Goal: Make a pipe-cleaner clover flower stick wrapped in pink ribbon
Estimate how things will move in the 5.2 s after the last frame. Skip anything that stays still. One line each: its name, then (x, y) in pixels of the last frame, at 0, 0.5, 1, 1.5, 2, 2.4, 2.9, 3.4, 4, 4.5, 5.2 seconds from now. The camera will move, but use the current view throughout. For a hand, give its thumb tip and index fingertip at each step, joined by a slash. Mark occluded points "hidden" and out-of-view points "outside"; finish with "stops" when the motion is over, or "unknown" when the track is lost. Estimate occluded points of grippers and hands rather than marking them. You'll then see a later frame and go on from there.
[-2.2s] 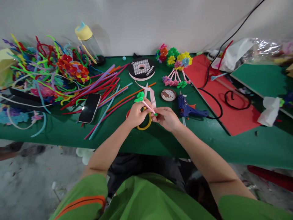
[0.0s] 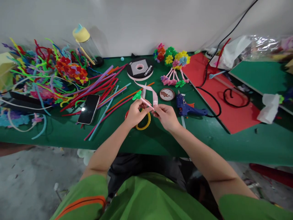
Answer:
pink ribbon: (154, 93) (155, 95) (150, 94) (152, 92) (153, 96) (152, 94) (146, 94) (151, 92) (154, 95) stops
left hand: (154, 108)/(150, 107) (153, 108)/(151, 108) (152, 108)/(151, 110) (153, 108)/(151, 107) (154, 110)/(151, 109) (153, 109)/(150, 110) (153, 111)/(151, 114) (155, 110)/(151, 107) stops

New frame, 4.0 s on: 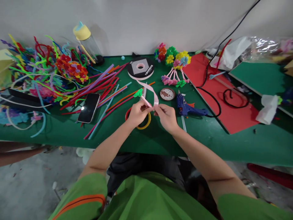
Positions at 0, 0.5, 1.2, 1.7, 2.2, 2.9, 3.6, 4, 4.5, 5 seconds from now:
green pipe-cleaner clover stick: (144, 99) (143, 99) (144, 98) (130, 90) (127, 87) (122, 84) (106, 81) (106, 79) (112, 78) (115, 77)
pink ribbon: (154, 94) (151, 93) (153, 94) (142, 90) (137, 86) (131, 87) (118, 81) (119, 82) (124, 81) (126, 82)
red and yellow scissors: (142, 118) (142, 118) (142, 118) (141, 111) (144, 107) (148, 105) (147, 107) (145, 112) (145, 111) (148, 111)
left hand: (154, 108)/(152, 108) (152, 109)/(151, 109) (155, 108)/(151, 108) (139, 97)/(139, 97) (135, 94)/(134, 95) (132, 91)/(130, 91) (119, 85)/(117, 85) (120, 86)/(117, 84) (124, 87)/(120, 85) (126, 88)/(122, 85)
right hand: (155, 105)/(155, 114) (152, 106)/(153, 113) (154, 106)/(155, 115) (137, 129)/(134, 121) (143, 122)/(144, 118) (151, 111)/(154, 111) (149, 112)/(153, 119) (151, 117)/(152, 121) (150, 117)/(153, 121) (149, 115)/(155, 120)

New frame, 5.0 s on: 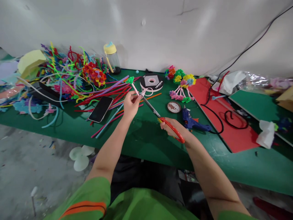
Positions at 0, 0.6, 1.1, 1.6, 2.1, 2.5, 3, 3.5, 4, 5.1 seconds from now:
green pipe-cleaner clover stick: (134, 86) (134, 86) (140, 90) (147, 98) (151, 97) (148, 99) (149, 96) (149, 97) stops
pink ribbon: (144, 90) (144, 90) (151, 85) stops
red and yellow scissors: (160, 117) (160, 117) (158, 116) (157, 126) stops
blue hot glue gun: (190, 122) (190, 122) (190, 122) (190, 122) (193, 116) (195, 111) (184, 113) (177, 127) (176, 128) (174, 126)
left hand: (142, 96)/(138, 93) (141, 96)/(138, 93) (148, 101)/(145, 100) (155, 109)/(152, 109) (157, 109)/(153, 109) (157, 110)/(153, 110) (152, 108)/(149, 107) (151, 108)/(147, 108) (151, 110)/(148, 109) (151, 111)/(149, 109)
right hand: (159, 122)/(163, 128) (159, 122)/(166, 130) (160, 123)/(165, 122) (176, 118)/(176, 116) unknown

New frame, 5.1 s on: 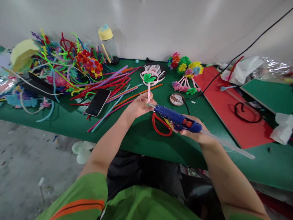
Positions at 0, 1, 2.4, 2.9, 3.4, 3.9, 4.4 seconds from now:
blue hot glue gun: (177, 119) (178, 118) (180, 118) (180, 118) (178, 119) (177, 125) (207, 98)
left hand: (151, 101)/(149, 100) (152, 103)/(148, 101) (152, 105)/(148, 105) (151, 104)/(149, 103) (151, 103)/(150, 102) (154, 100)/(150, 99) (153, 95)/(150, 95)
right hand: (180, 132)/(176, 128) (180, 132)/(175, 127) (182, 132)/(176, 125) (182, 132)/(175, 125) (182, 133)/(174, 124) (182, 139)/(173, 131) (192, 105)/(196, 101)

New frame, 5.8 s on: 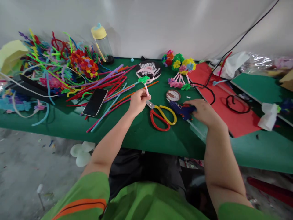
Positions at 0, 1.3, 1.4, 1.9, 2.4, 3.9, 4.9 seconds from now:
green pipe-cleaner clover stick: (146, 87) (127, 78) (127, 78) (148, 90) (143, 85) stops
red and yellow scissors: (156, 111) (178, 114) (182, 113) (171, 104) (162, 107) (163, 111) (163, 113)
left hand: (150, 97)/(149, 96) (141, 85)/(133, 82) (141, 85)/(133, 82) (161, 100)/(151, 95) (156, 97)/(149, 90) (153, 95)/(150, 93) (154, 96)/(151, 95)
right hand: (194, 111)/(183, 104) (184, 120)/(180, 112) (188, 120)/(183, 110) (164, 114)/(175, 106) (161, 118)/(168, 107) (158, 121)/(166, 114) (159, 124)/(166, 118)

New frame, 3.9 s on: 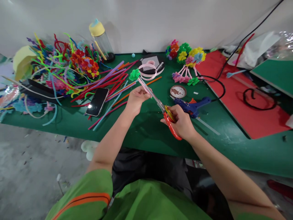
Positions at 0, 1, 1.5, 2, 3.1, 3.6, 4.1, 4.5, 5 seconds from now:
green pipe-cleaner clover stick: (141, 82) (140, 84) (142, 81) (142, 80) (140, 83) (140, 84) (138, 86) (135, 85) (139, 92)
red and yellow scissors: (164, 111) (165, 112) (164, 110) (165, 108) (164, 108) (164, 108) (174, 103) (165, 108) (170, 103)
right hand: (159, 121)/(168, 113) (160, 124)/(167, 118) (160, 121)/(166, 112) (161, 118)/(168, 108) (160, 119)/(165, 109) (160, 119)/(166, 110) (167, 113)/(176, 109) (161, 119)/(169, 110) (165, 114)/(174, 106)

